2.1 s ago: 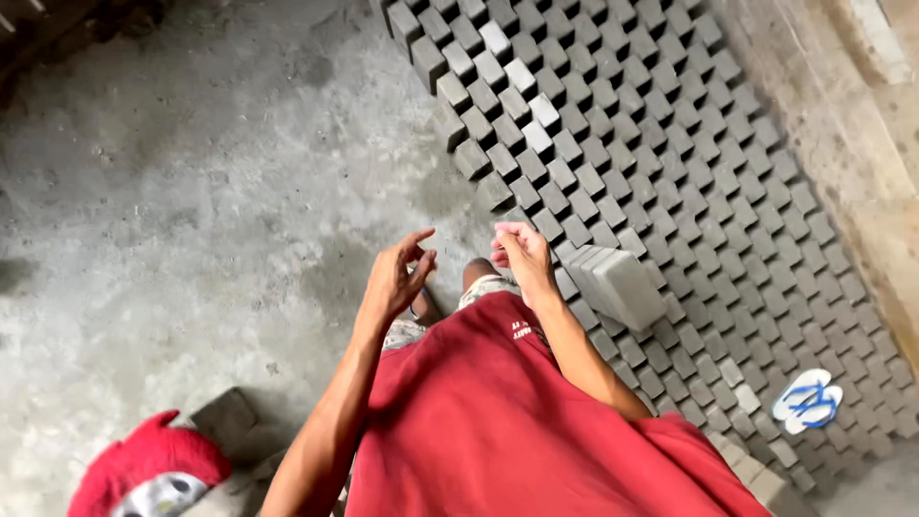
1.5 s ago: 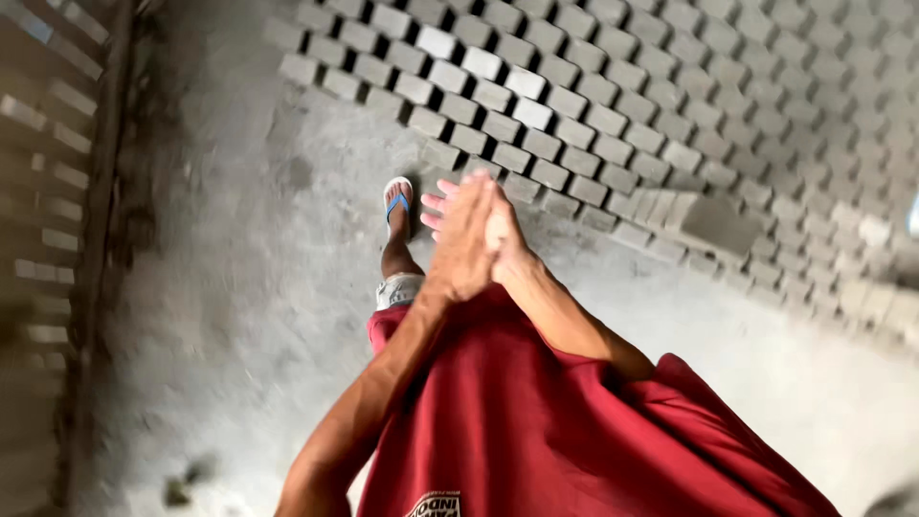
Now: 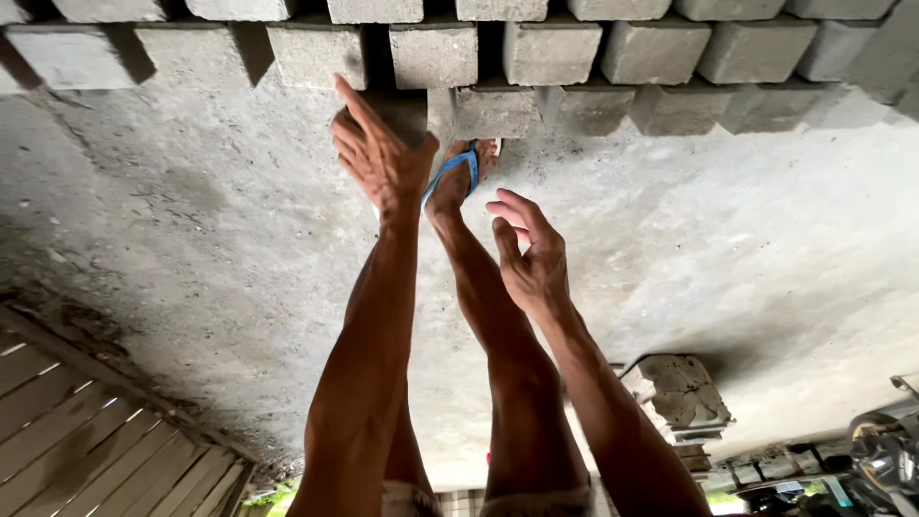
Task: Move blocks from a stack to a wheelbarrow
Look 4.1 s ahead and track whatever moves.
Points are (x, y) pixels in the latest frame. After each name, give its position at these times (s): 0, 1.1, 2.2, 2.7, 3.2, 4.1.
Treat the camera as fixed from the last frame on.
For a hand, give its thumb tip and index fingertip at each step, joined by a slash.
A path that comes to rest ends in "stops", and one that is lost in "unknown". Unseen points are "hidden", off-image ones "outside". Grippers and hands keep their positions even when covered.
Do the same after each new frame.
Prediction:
gray concrete block: (393, 116) outside outside outside outside outside
left hand: (426, 139)/(336, 83) outside outside outside outside outside
right hand: (497, 221)/(498, 194) outside outside outside outside outside

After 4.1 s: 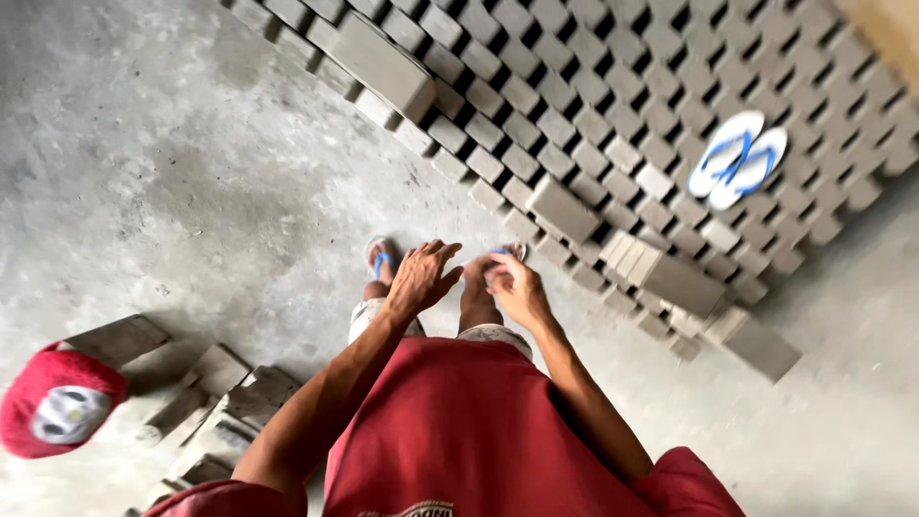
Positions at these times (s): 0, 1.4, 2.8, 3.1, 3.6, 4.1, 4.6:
gray concrete block: hidden hidden outside outside outside outside (338, 239)
left hand: (461, 271)/(461, 247) outside (250, 16)/outside outside outside outside (288, 224)/(362, 206)
right hand: (492, 279)/(486, 258) outside (223, 24)/(226, 22) outside outside (29, 52)/outside (328, 275)/(373, 226)

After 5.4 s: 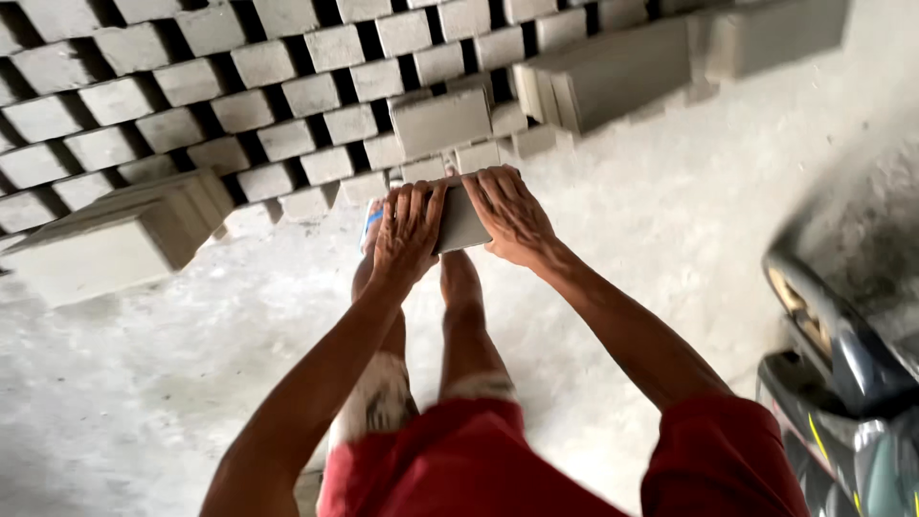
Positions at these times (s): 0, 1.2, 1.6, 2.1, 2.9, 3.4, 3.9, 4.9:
gray concrete block: (459, 215) (433, 117) stops
gray concrete block: (8, 286) (8, 286) (8, 286) (8, 286) (8, 286) (8, 286) (13, 275) outside
left hand: (421, 259)/(439, 185) (435, 316)/(436, 303) (316, 474)/(288, 453) outside outside outside (49, 263)/outside outside
right hand: (492, 237)/(465, 178) (529, 269)/(518, 251) (343, 424)/(332, 406) outside outside outside (8, 297)/(4, 286) outside

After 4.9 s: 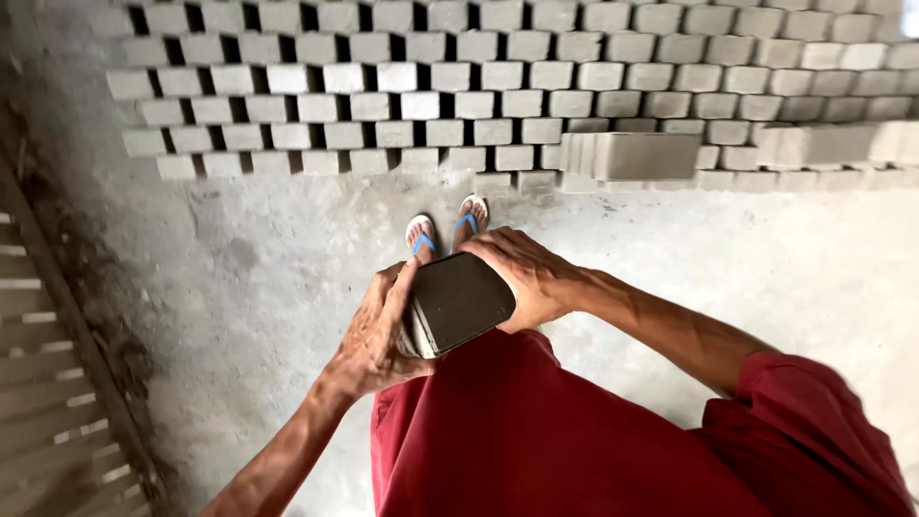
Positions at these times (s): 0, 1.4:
gray concrete block: (457, 302) outside
left hand: (437, 366)/(414, 256) (874, 316)/outside
right hand: (500, 327)/(458, 246) (907, 316)/outside

